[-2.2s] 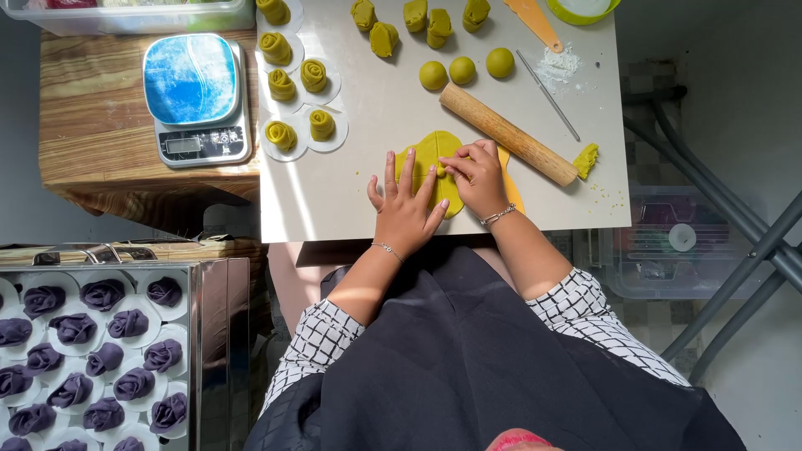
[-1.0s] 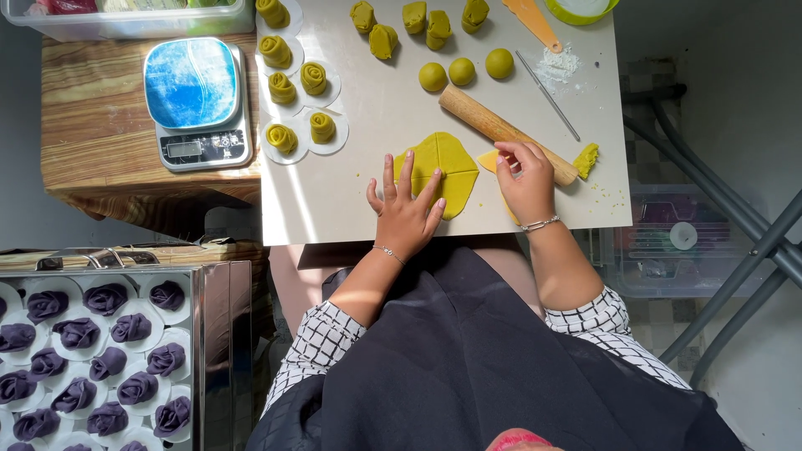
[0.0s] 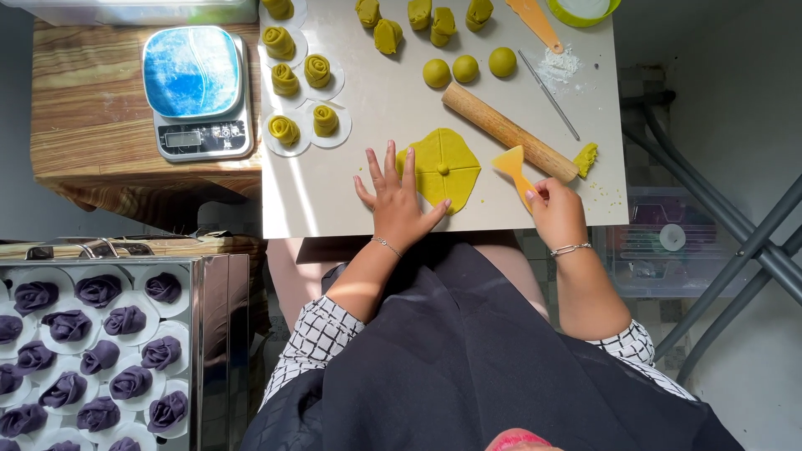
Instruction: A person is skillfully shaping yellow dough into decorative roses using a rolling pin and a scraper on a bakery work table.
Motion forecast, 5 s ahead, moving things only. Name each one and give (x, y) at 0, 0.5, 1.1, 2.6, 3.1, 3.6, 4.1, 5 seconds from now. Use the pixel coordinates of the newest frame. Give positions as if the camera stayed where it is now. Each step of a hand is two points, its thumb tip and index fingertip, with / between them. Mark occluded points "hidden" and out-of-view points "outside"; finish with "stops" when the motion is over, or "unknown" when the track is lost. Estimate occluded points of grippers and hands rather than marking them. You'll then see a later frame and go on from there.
small orange plastic scraper: (519, 178) (526, 200) (506, 214) (448, 208) (453, 218) (519, 174) (532, 172) (532, 172)
left hand: (446, 201)/(411, 150) (452, 209)/(416, 150) (401, 182)/(384, 147) (406, 195)/(414, 157) (426, 189)/(428, 177) (427, 187)/(425, 179) (426, 184)/(423, 174) (422, 182)/(419, 172)
right hand: (529, 194)/(535, 192) (538, 216)/(539, 199) (516, 231)/(519, 215) (455, 217)/(461, 204) (473, 220)/(465, 214) (518, 194)/(531, 181) (484, 185)/(504, 168) (444, 182)/(447, 182)

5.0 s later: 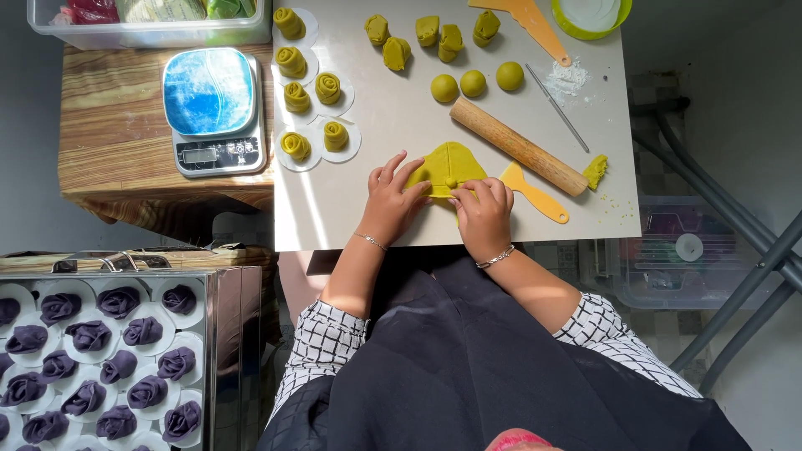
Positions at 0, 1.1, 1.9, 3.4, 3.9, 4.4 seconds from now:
left hand: (430, 197)/(427, 187) (434, 178)/(435, 178) (452, 188)/(452, 169) (445, 185)/(448, 164) (444, 184)/(443, 160) (443, 180)/(446, 176)
right hand: (452, 197)/(455, 197) (471, 171)/(477, 168) (470, 171)/(483, 161) (461, 192)/(460, 175) (459, 189)/(455, 170) (459, 189)/(456, 170)

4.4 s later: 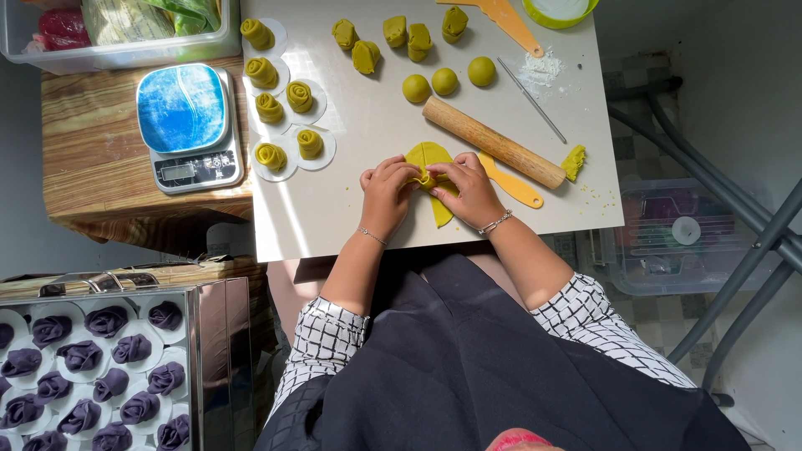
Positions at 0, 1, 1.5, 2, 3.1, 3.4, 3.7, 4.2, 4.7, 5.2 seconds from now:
left hand: (417, 182)/(419, 178) (413, 182)/(413, 166) (421, 191)/(418, 179) (438, 208)/(427, 174) (406, 171)/(409, 161) (408, 169)/(394, 150) (406, 177)/(401, 164) (414, 188)/(414, 178) (417, 194)/(412, 170) (418, 191)/(413, 171)

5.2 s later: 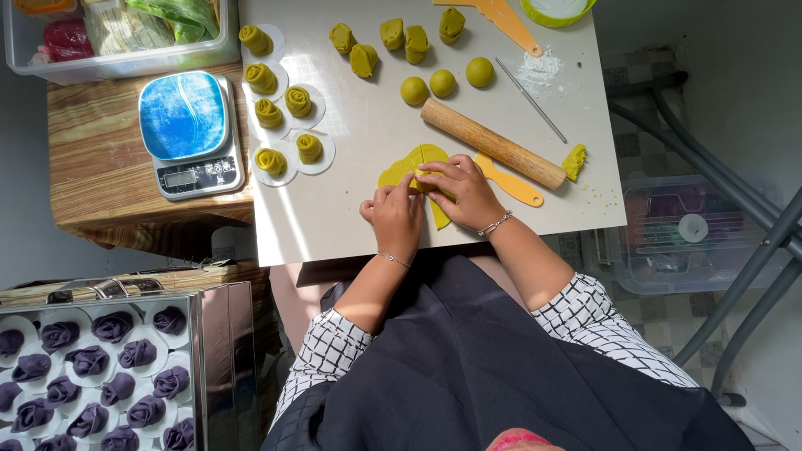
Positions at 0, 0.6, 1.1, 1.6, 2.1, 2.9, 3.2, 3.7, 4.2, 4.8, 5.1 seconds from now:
left hand: (418, 195)/(412, 175) (428, 206)/(426, 188) (424, 206)/(418, 185) stops
right hand: (432, 192)/(420, 179) (431, 197)/(425, 171) (446, 177)/(433, 173) (435, 181)/(431, 178) (432, 179)/(430, 179) (436, 180)/(435, 179) (436, 182)/(437, 181) (441, 190)/(436, 184) (448, 192)/(446, 179) (445, 211)/(435, 200) (438, 212)/(429, 202)

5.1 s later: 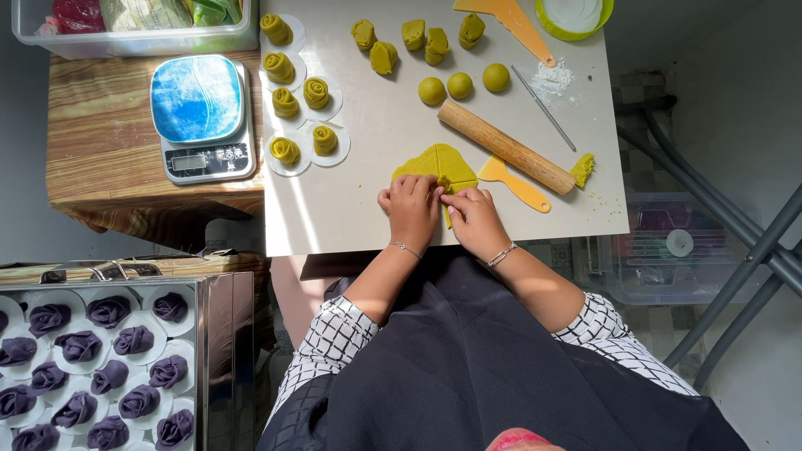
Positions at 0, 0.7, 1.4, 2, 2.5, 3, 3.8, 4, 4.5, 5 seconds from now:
left hand: (439, 188)/(435, 181) (441, 189)/(436, 180) (442, 191)/(437, 181) (442, 190)/(435, 180) (439, 190)/(435, 179) (435, 193)/(432, 185) (426, 197)/(423, 194) (433, 194)/(431, 196) (432, 197)/(430, 201) (429, 207)/(427, 210)
right hand: (451, 210)/(442, 200) (458, 197)/(451, 187) (463, 201)/(447, 188) (461, 200)/(446, 179) (456, 184)/(445, 172) (445, 186)/(443, 168) (442, 185)/(443, 177) (442, 187)/(444, 178) (441, 188)/(442, 179) (450, 183)/(446, 168)

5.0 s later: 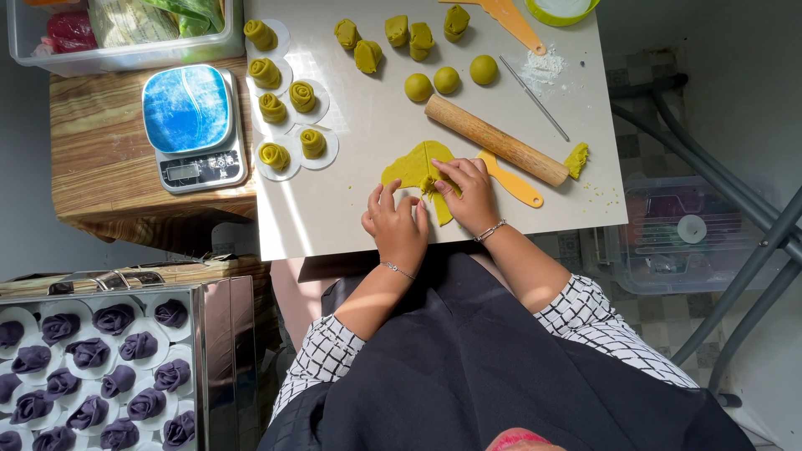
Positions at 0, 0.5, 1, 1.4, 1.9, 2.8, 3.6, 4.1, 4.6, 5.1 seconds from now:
left hand: (416, 206)/(415, 209) (429, 197)/(419, 197) (426, 194)/(421, 197) (419, 189)/(414, 189) (431, 193)/(419, 185) (419, 187)/(424, 196) (439, 229)/(444, 216) (422, 189)/(419, 175) (431, 183)/(425, 177) (426, 181)/(421, 163)
right hand: (437, 181)/(432, 165) (437, 184)/(431, 169) (431, 185)/(427, 176) (434, 180)/(429, 173) (432, 181)/(429, 174) (433, 183)/(429, 177) (444, 216)/(443, 212) (585, 148)/(589, 148) (580, 153)/(580, 150) (581, 155)/(578, 145)

